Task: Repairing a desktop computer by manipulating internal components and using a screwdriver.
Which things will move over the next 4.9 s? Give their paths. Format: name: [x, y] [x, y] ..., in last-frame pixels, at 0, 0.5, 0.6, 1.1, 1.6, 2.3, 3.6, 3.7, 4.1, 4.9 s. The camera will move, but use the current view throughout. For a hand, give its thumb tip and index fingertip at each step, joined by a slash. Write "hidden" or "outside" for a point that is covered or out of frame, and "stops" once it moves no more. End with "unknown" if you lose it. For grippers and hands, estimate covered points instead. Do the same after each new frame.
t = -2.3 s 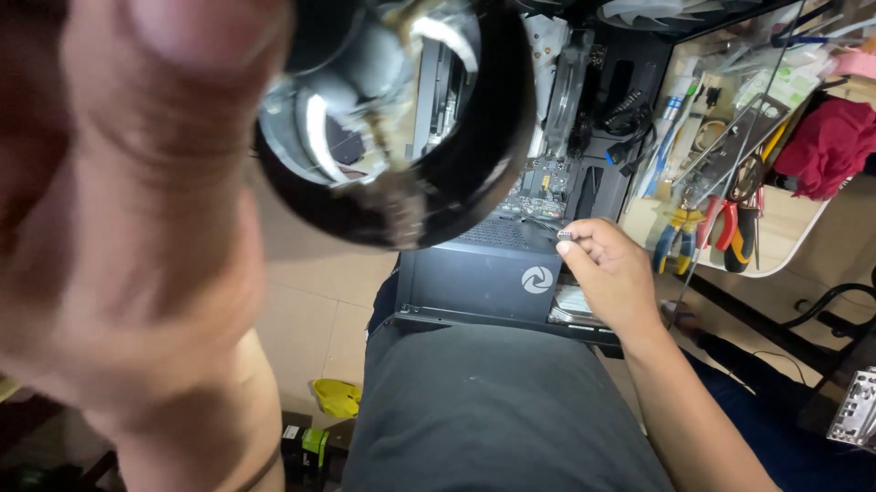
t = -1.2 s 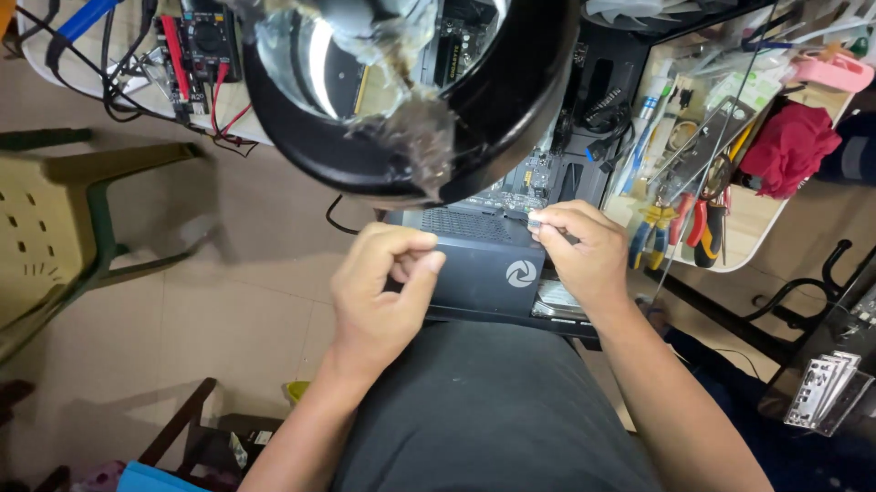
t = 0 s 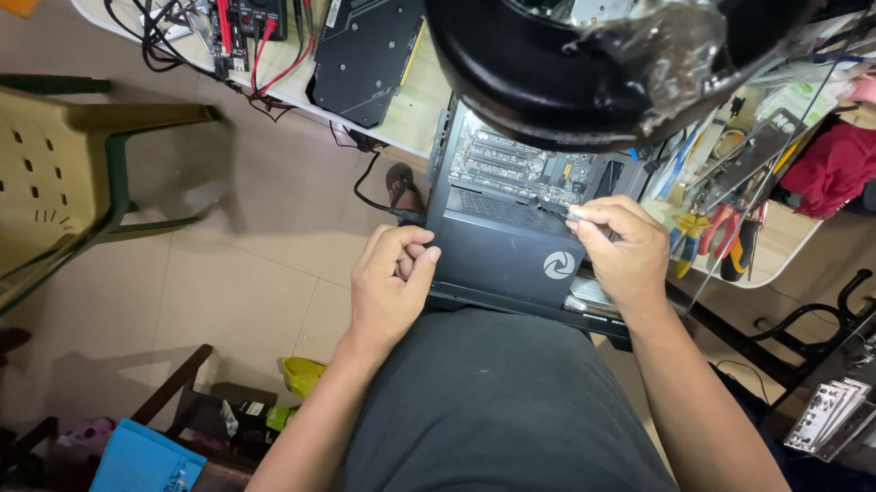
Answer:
black cable with small connector: [564, 212] [564, 214] [563, 214] [558, 219] [555, 213] [561, 217] [503, 207] [489, 198] [471, 178] [497, 183]
left hand: [431, 248]/[428, 241] [440, 254]/[416, 231] [441, 254]/[416, 232] [484, 272]/[489, 262] [534, 300]/[537, 286] [557, 220]/[560, 216] [495, 303]/[502, 297] [490, 306]/[497, 301] [471, 312]/[476, 307] [475, 307]/[482, 300]
right hand: [573, 217]/[571, 213] [570, 218]/[569, 213] [567, 220]/[567, 215] [560, 224]/[565, 217] [553, 224]/[563, 217] [556, 221]/[564, 221] [507, 204]/[505, 204] [492, 192]/[490, 195] [474, 173]/[481, 175] [498, 187]/[496, 176]

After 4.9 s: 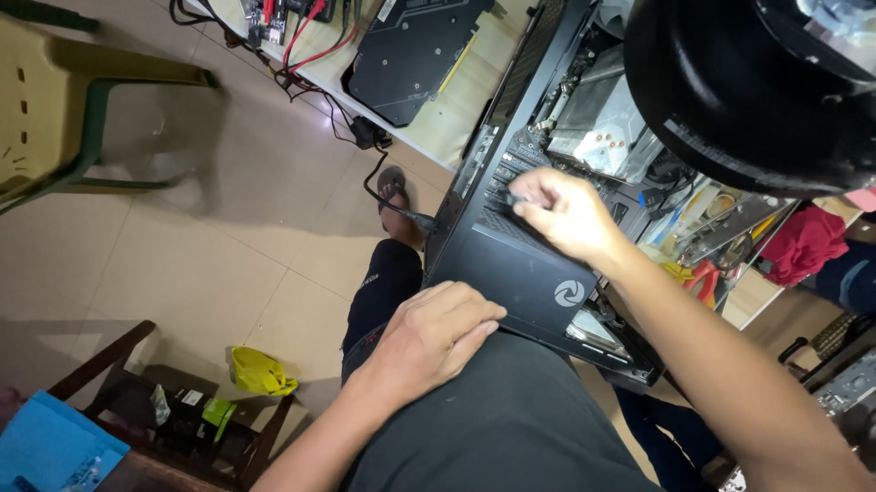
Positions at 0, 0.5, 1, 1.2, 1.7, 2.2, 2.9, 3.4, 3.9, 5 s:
black cable with small connector: [516, 202] [562, 233] [563, 238] [564, 238] [549, 230] [563, 227] [596, 246] hidden hidden [566, 232]
left hand: [493, 319]/[501, 312] [545, 265]/[540, 260] [541, 269]/[537, 264] [539, 274]/[534, 272] [527, 302]/[526, 291] [515, 319]/[520, 305] [591, 242]/[581, 248] [599, 232]/[599, 245] [593, 236]/[595, 252] [564, 231]/[550, 241]
right hand: [517, 206]/[516, 196] [554, 238]/[574, 236] [555, 243]/[570, 236] [558, 243]/[573, 235] [548, 235]/[553, 222] [561, 232]/[561, 222] [581, 248]/[586, 243] [583, 245]/[592, 240] [586, 232]/[603, 233] [567, 231]/[563, 228]

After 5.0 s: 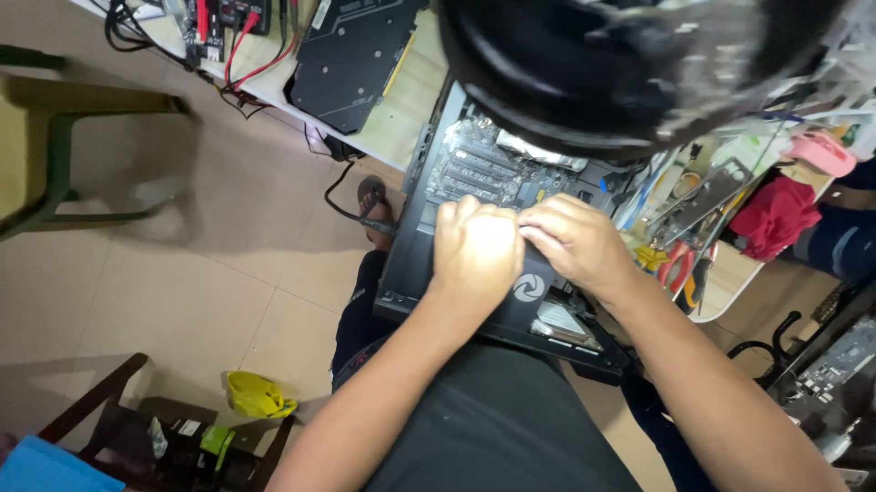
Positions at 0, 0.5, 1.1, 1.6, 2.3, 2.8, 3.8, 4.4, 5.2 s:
black cable with small connector: [521, 227] hidden hidden hidden hidden hidden hidden [448, 196] [490, 214]
left hand: [519, 226]/[507, 237] [364, 284]/[372, 256] [369, 316]/[357, 280] [372, 315]/[359, 279] [374, 313]/[359, 277] [374, 309]/[364, 277] [376, 306]/[366, 273] [382, 296]/[374, 261] [466, 194]/[462, 204]
right hand: [522, 225]/[518, 223] [453, 205]/[463, 203] [439, 187]/[438, 185] [438, 192]/[440, 195] [436, 186]/[454, 199] [433, 200]/[451, 201] [424, 197]/[437, 202] [450, 204]/[446, 192] [502, 225]/[487, 220]

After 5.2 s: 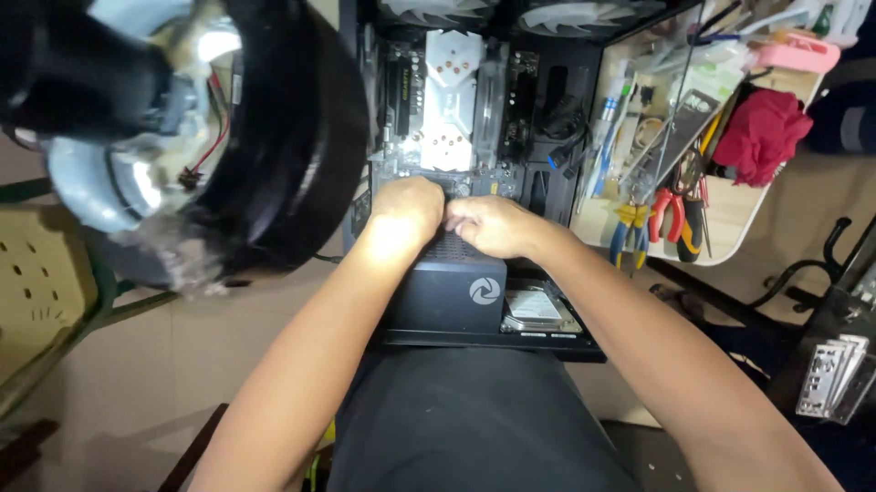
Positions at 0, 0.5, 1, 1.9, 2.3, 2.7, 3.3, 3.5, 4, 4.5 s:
black cable with small connector: [449, 219] [449, 223] [451, 220] [469, 225] [476, 224] [476, 223] [466, 223] [459, 223] [469, 224] [467, 222]
left hand: [422, 205]/[424, 214] [412, 205]/[416, 206] [413, 212]/[415, 215] [400, 235]/[413, 220] [404, 241]/[410, 235] [444, 221]/[444, 220] [397, 282]/[403, 266] [422, 253]/[418, 245] [441, 231]/[429, 231] [439, 227]/[417, 220]
right hand: [458, 228]/[446, 226] [466, 229]/[459, 234] [467, 224]/[461, 224] [510, 229]/[506, 216] [501, 219]/[501, 211] [493, 213]/[491, 213] [486, 204]/[483, 208] [483, 205]/[480, 209] [493, 209]/[485, 205] [480, 214]/[471, 210]

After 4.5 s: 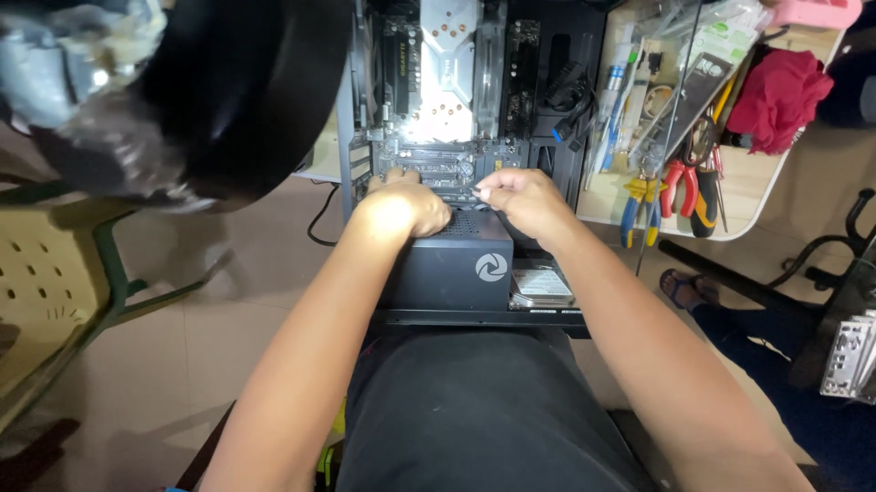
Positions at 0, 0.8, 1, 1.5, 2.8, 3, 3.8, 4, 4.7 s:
left hand: [443, 208]/[420, 203] [451, 200]/[463, 204] [460, 199]/[465, 208] [465, 196]/[465, 204] [416, 205]/[420, 197] [414, 203]/[420, 197] [414, 203]/[420, 193] [413, 203]/[420, 193] [425, 199]/[428, 191]
right hand: [484, 193]/[475, 189] [481, 199]/[473, 189] [481, 199]/[474, 191] [481, 204]/[471, 195] [469, 195]/[476, 194] [468, 196]/[475, 193] [466, 197]/[477, 199] [464, 198]/[474, 198] [482, 203]/[477, 184]

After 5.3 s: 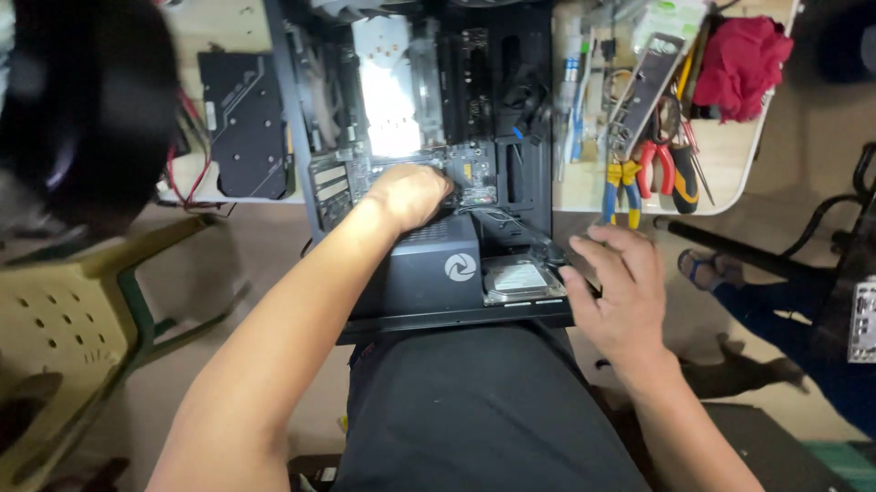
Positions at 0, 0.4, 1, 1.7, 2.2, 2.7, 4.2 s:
black cable with small connector: [490, 212] [490, 213] [489, 213] [491, 211] [513, 221] [510, 220] [491, 201]
left hand: [439, 197]/[435, 199] [437, 203]/[432, 201] [442, 207]/[450, 212] [438, 201]/[433, 208] [486, 216]/[495, 202] [486, 198]/[498, 196] [478, 190]/[482, 193]
right hand: [568, 263]/[575, 239] [569, 258]/[576, 234] [567, 257]/[569, 235] [567, 256]/[566, 235] [567, 257]/[567, 239] [566, 260]/[564, 247] [523, 198]/[511, 190]

